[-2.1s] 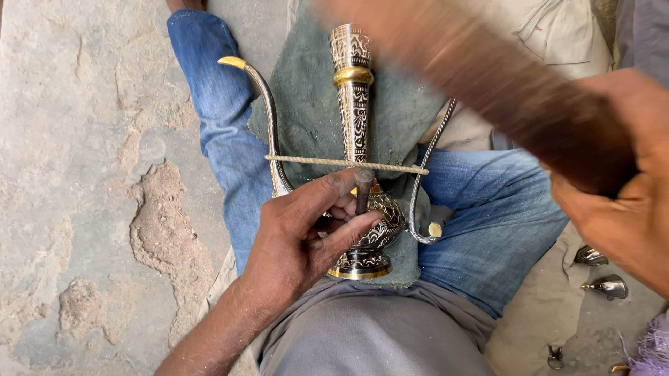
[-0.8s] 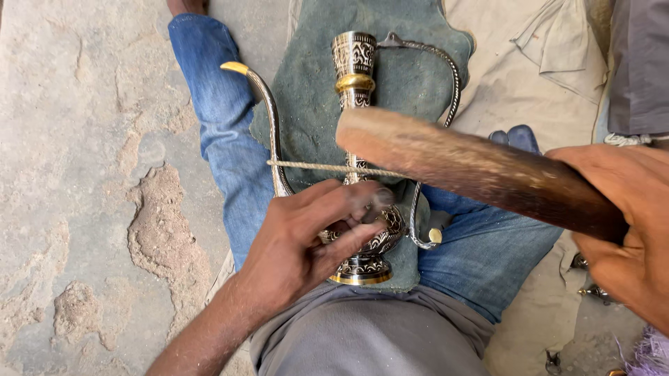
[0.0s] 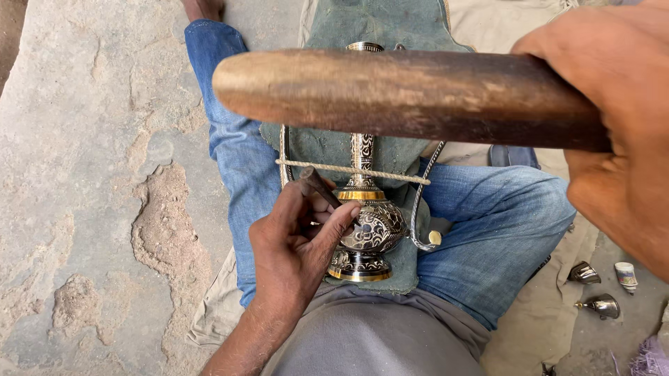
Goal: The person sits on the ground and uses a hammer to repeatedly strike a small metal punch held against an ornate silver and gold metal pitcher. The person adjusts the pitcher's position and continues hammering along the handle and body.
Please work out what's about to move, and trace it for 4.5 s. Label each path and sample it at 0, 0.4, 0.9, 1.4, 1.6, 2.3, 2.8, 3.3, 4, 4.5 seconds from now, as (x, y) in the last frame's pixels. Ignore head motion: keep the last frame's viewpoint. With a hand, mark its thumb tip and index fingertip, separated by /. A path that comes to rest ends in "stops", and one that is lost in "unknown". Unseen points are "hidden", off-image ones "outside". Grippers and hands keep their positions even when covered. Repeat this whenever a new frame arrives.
wooden mallet stick: (418, 96) (394, 108) (379, 93) (386, 49) (378, 85) (407, 65) (435, 105) (635, 60) (517, 200) (495, 165)
small metal punch: (323, 189) (329, 189) (334, 187) (334, 186) (333, 185) (336, 188) (337, 189) (339, 188) (225, 217) (328, 205)
left hand: (353, 212)/(328, 199) (356, 210)/(331, 208) (358, 208)/(336, 207) (357, 206)/(339, 199) (357, 207)/(340, 202) (356, 208)/(342, 183) (356, 209)/(341, 189) (359, 205)/(346, 179) (253, 227)/(244, 218) (355, 222)/(331, 196)
right hand: (564, 126)/(519, 69) (532, 119)/(481, 87) (531, 134)/(481, 89) (521, 134)/(479, 69) (522, 141)/(481, 93) (535, 141)/(493, 92) (524, 141)/(484, 94) (542, 147)/(508, 97) (546, 253)/(548, 215) (542, 223)/(549, 179)

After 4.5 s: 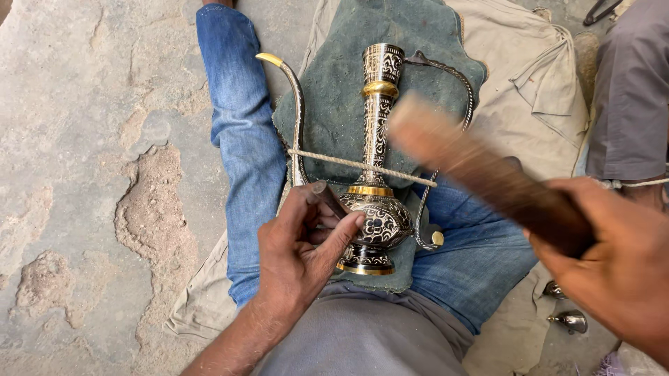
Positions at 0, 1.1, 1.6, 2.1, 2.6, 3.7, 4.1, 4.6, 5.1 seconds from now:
wooden mallet stick: (491, 178) (401, 114) (435, 164) (451, 184) (450, 169) (614, 181) (502, 236) (517, 232) (480, 232)
small metal punch: (331, 201) (336, 203) (342, 202) (347, 206) (350, 205) (392, 206) (388, 210) (391, 209) (377, 194)
left hand: (356, 219)/(335, 191) (356, 221)/(336, 186) (358, 226)/(339, 192) (361, 228)/(348, 188) (362, 229)/(350, 200) (385, 231)/(397, 191) (383, 234)/(396, 191) (383, 235)/(399, 192) (376, 225)/(380, 179)
right hand: (531, 236)/(541, 195) (527, 213)/(508, 146) (526, 205)/(508, 145) (541, 206)/(523, 152) (543, 213)/(528, 165) (535, 264)/(557, 236) (530, 277)/(550, 262) (542, 284)/(553, 261) (530, 283)/(544, 258)

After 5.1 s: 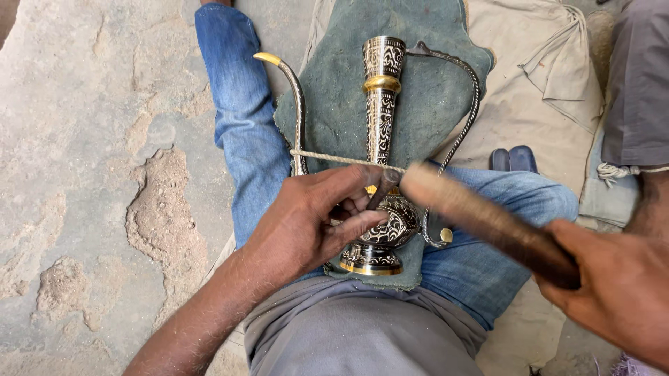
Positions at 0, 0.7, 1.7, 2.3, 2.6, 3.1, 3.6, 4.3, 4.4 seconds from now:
wooden mallet stick: (491, 225) (622, 133) (485, 164) (478, 197) (452, 210) (465, 243) (589, 304) (525, 224) (577, 208)
small metal punch: (383, 190) (385, 199) (347, 204) (226, 183) (224, 212) (363, 200) (413, 216) (409, 226) (412, 224)
left hand: (383, 222)/(385, 175) (383, 230)/(383, 186) (369, 218)/(348, 193) (253, 193)/(246, 192) (238, 219)/(223, 209) (370, 230)/(366, 211) (403, 246)/(414, 213) stops
right hand: (545, 275)/(559, 249) (564, 246)/(573, 225) (618, 150)/(610, 123) (552, 230)/(559, 202) (473, 261)/(493, 233) (472, 295)/(488, 274) (540, 311)/(574, 264) (553, 261)/(564, 223) (559, 261)/(570, 226)

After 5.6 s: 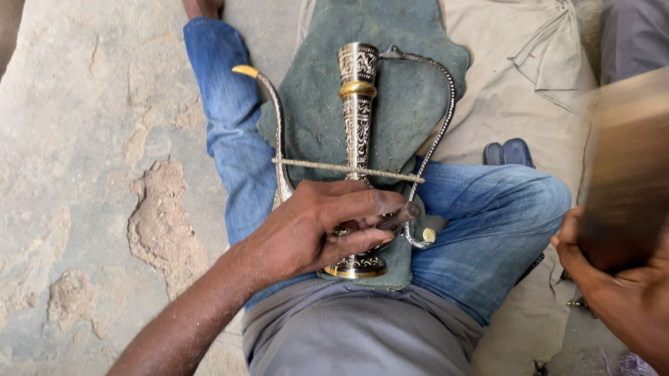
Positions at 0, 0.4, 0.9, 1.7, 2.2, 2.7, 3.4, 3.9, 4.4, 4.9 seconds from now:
wooden mallet stick: (627, 172) (532, 210) (619, 186) (610, 212) (517, 259) (475, 245) (533, 258) (540, 257) (645, 264) (639, 266)
small metal punch: (399, 216) (399, 221) (401, 223) (399, 220) (413, 241) (404, 234) (409, 234) (410, 235) (416, 241) (418, 242)
left hand: (386, 242)/(403, 200) (389, 244)/(404, 206) (389, 247)/(406, 208) (383, 251)/(401, 210) (394, 261)/(424, 231) (388, 256)/(408, 227) (393, 256)/(420, 222) (391, 254)/(420, 226) (395, 261)/(426, 234) (394, 259)/(426, 230)
right hand: (564, 253)/(567, 224) (566, 248)/(566, 214) (572, 255)/(581, 221) (536, 283)/(550, 256) (525, 278)/(551, 267) (493, 283)/(510, 255) (556, 291)/(575, 280) (554, 299)/(565, 273) (558, 292)/(576, 278) (546, 288)/(561, 266)

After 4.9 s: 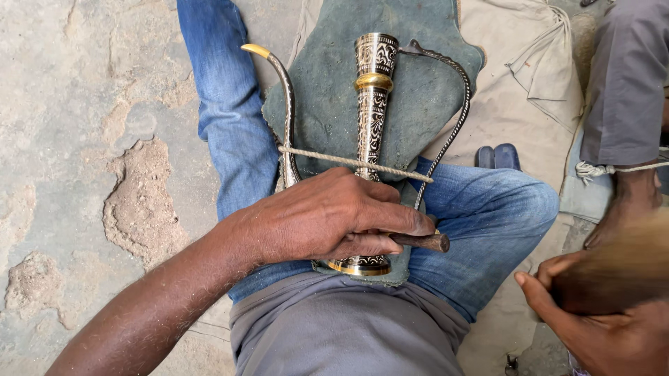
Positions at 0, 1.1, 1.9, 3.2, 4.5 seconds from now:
wooden mallet stick: (617, 272) (497, 305) (592, 213) (437, 132) (644, 162)
small metal punch: (422, 241) (222, 165) (347, 175) (342, 183) (352, 183)
left hand: (398, 257)/(431, 229) (241, 174)/(234, 171) (367, 207)/(341, 199) (362, 205)/(345, 189) (373, 217)/(358, 193)
right hand: (530, 289)/(545, 269) (444, 282)/(469, 271) (513, 246)/(536, 214) (546, 130)/(521, 99) (572, 214)/(587, 195)

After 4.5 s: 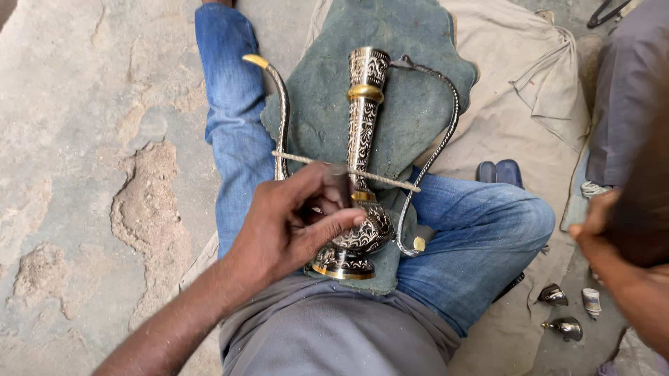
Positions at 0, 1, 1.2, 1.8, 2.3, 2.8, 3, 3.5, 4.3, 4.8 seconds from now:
wooden mallet stick: (643, 183) (492, 108) (505, 103) (468, 193) (568, 228) (538, 197) (525, 227) (504, 216) (605, 156) (604, 204)
small metal punch: (343, 190) (357, 183) (319, 178) (223, 185) (391, 201) (403, 211) (402, 210) (403, 205) (405, 196) (406, 194)
left hand: (362, 223)/(349, 200) (373, 208)/(354, 197) (327, 192)/(315, 173) (245, 205)/(236, 201) (384, 237)/(404, 196) (387, 235)/(419, 197) (389, 236)/(422, 197) (391, 233)/(419, 195) (395, 226)/(417, 184) (392, 227)/(416, 181)
right hand: (570, 233)/(585, 214) (555, 154)/(545, 111) (521, 160)/(529, 133) (435, 224)/(447, 209) (497, 256)/(520, 235) (507, 256)/(523, 229) (519, 255)/(525, 230) (529, 250)/(535, 217) (541, 237)/(548, 220) (542, 223)/(554, 196)

